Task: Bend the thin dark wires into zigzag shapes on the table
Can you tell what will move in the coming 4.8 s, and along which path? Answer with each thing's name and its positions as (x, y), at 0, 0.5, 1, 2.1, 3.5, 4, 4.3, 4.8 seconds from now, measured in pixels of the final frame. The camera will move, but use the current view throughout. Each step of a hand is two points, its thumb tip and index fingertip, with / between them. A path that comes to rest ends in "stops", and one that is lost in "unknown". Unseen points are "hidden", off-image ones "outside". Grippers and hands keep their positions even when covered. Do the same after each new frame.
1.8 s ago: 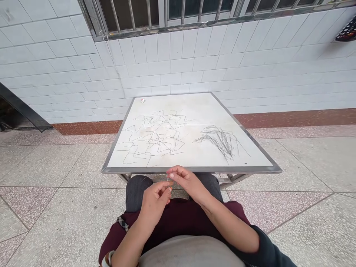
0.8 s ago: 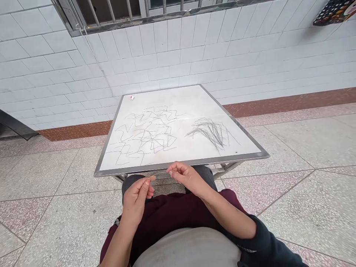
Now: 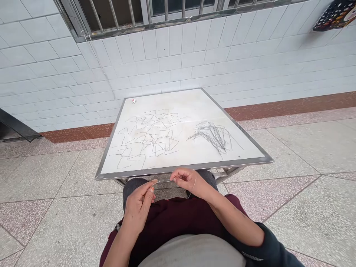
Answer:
thin dark wire: (170, 180) (169, 184) (171, 187) (164, 138) (171, 140) (163, 144) hidden hidden
left hand: (153, 190)/(156, 181) (154, 195)/(161, 189) (153, 203)/(161, 206) (151, 190)/(155, 189) (152, 189)/(155, 187) stops
right hand: (176, 180)/(172, 182) (174, 183)/(171, 184) (175, 185)/(173, 187) (164, 134)/(164, 134) (178, 140)/(174, 135) (164, 152)/(162, 148) (166, 144)/(160, 141) (211, 143)/(208, 142)

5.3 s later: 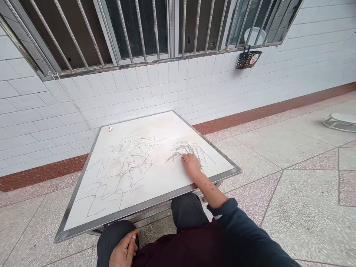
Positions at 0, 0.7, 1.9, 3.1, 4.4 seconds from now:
thin dark wire: hidden hidden (177, 150) (153, 247) (156, 265)
left hand: (135, 237)/(139, 232) (136, 237)/(140, 233) (135, 240)/(140, 234) (123, 229)/(127, 214) (124, 241)/(124, 223)
right hand: (183, 159)/(182, 160) (183, 156)/(182, 157) (178, 147)/(178, 146) (140, 232)/(138, 236) (135, 229)/(137, 240)

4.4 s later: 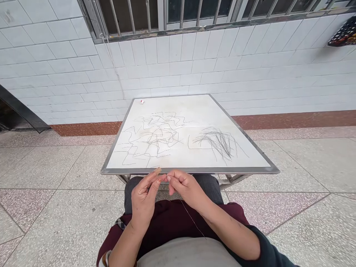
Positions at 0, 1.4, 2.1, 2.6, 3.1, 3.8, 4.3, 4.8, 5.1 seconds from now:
thin dark wire: (182, 203) (169, 197) (167, 191) (163, 187) stops
left hand: (159, 180)/(158, 170) (153, 179)/(148, 169) (152, 180)/(148, 172) (153, 181)/(150, 172) (156, 181)/(153, 175) (155, 181)/(152, 173) (157, 181)/(154, 172) stops
right hand: (168, 177)/(167, 184) (161, 190)/(161, 196) (163, 188)/(159, 191) (166, 191)/(163, 186) (171, 185)/(168, 183) (172, 184)/(169, 182) (170, 183)/(168, 182) (169, 184)/(167, 184) (168, 185)/(167, 187)

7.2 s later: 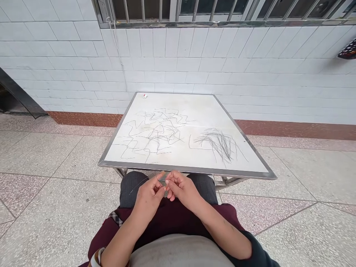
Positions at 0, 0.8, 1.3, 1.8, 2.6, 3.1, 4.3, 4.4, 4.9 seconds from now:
thin dark wire: (164, 185) (161, 172) (165, 169) (166, 170) (162, 171) (163, 171) (156, 152) stops
left hand: (165, 187)/(165, 174) (146, 174)/(147, 167) (147, 173)/(150, 166) (157, 178)/(154, 168) (152, 177)/(156, 168) (150, 172)/(151, 166) (146, 145)/(147, 143) (145, 144)/(148, 142) (141, 141)/(143, 137)
right hand: (166, 181)/(167, 184) (175, 175)/(172, 176) (175, 177)/(170, 168) (174, 175)/(170, 165) (172, 175)/(168, 167) (173, 174)/(168, 165) (167, 159)/(165, 161) (167, 158)/(165, 160) (167, 157)/(164, 157)

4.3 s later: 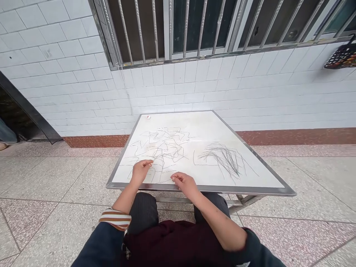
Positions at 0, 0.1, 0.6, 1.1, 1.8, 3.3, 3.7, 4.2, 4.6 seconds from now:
thin dark wire: (196, 164) (196, 164) (196, 164) (196, 164) (199, 160) (178, 188) (178, 187) (177, 192) (172, 201)
left hand: (151, 164)/(153, 162) (151, 164)/(154, 161) (147, 160)/(149, 157) (177, 213)/(183, 208) (174, 208)/(179, 205) (152, 189)/(156, 183) (156, 190)/(155, 183) (161, 192)/(156, 182) (162, 192)/(164, 186)
right hand: (173, 178)/(172, 180) (173, 177)/(172, 179) (173, 175)/(170, 176) (186, 178)/(181, 177) (201, 163)/(198, 163) (179, 183)/(174, 183) (178, 182)/(174, 183) (177, 183)/(172, 184) (172, 189)/(168, 190)

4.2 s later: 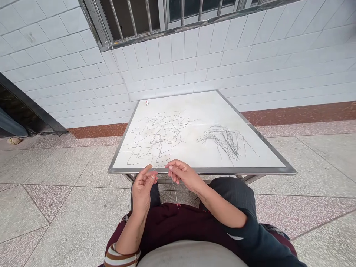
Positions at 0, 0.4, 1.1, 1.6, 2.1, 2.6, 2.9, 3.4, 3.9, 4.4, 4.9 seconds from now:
thin dark wire: (170, 174) (166, 182) (161, 188) (157, 186) (157, 183) (159, 182) (159, 181) (159, 182) (163, 179) (166, 178) (168, 175)
left hand: (154, 175)/(151, 166) (156, 175)/(158, 170) (149, 174)/(150, 168) (151, 175)/(148, 168) (152, 175)/(149, 168) (152, 175)/(151, 168) (153, 175)/(153, 169) (159, 178)/(160, 172) (163, 177)/(163, 172) (166, 179)/(165, 172) (166, 178)/(164, 170)
right hand: (170, 166)/(166, 167) (165, 172)/(162, 173) (159, 184)/(160, 184) (156, 187)/(158, 187) (160, 185)/(157, 184) (161, 183)/(158, 183) (163, 182)/(159, 184) (164, 185)/(161, 189) (167, 183)/(165, 186) (168, 180)/(167, 179) (170, 172)/(170, 168)

